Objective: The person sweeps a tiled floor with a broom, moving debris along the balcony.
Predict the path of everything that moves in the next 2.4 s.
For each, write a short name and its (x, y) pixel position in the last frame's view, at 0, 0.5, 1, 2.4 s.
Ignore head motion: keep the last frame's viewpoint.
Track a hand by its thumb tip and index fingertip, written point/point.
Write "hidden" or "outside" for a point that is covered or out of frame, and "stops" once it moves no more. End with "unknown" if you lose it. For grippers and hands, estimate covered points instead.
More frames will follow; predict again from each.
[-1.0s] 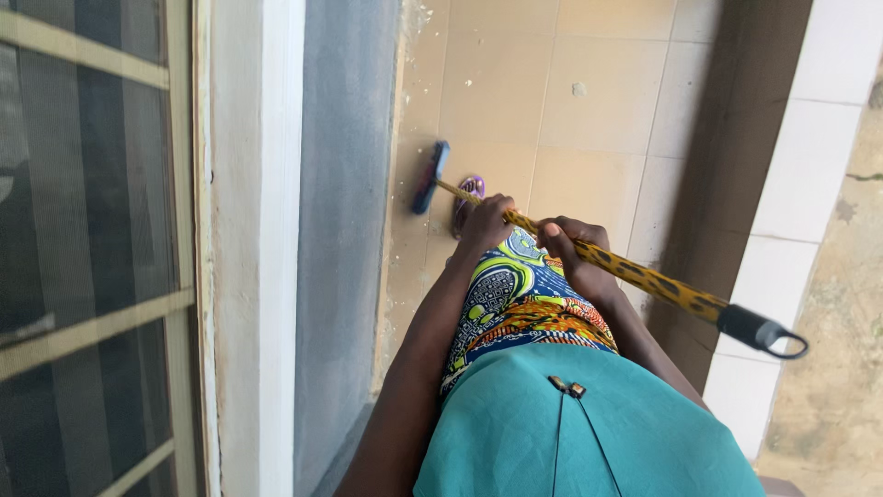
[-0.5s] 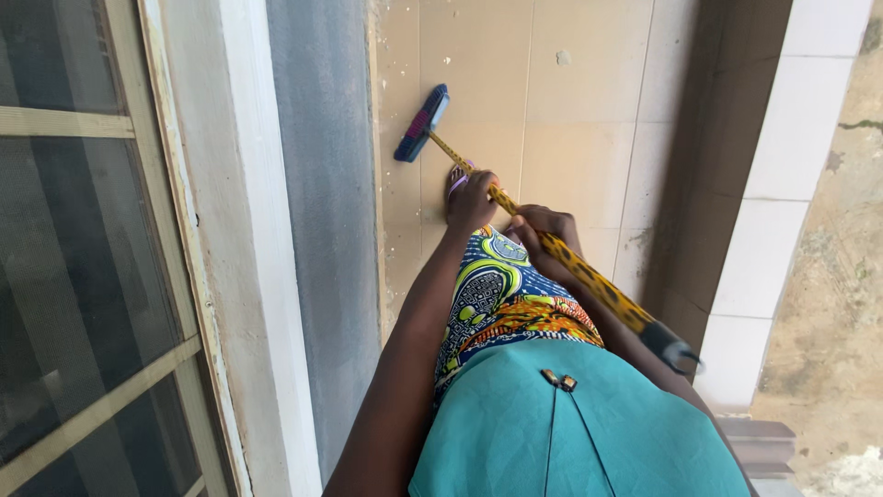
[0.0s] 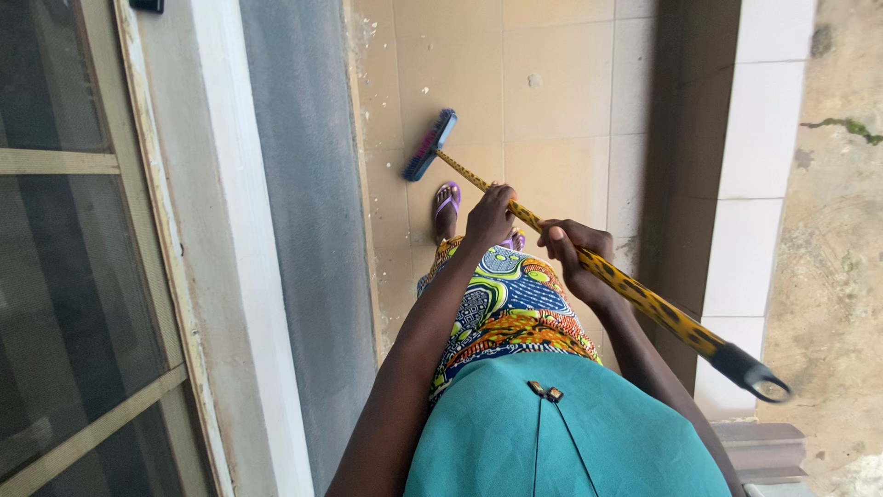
broom with yellow spotted handle and blue head: (526, 217) (535, 208) (516, 191) (256, 260)
left hand: (512, 212)/(511, 197) (531, 209)/(526, 200) (516, 186)/(512, 177) (303, 226)/(278, 227)
right hand: (553, 226)/(541, 229) (555, 204)/(549, 224) (531, 181)/(530, 209) (234, 290)/(221, 278)

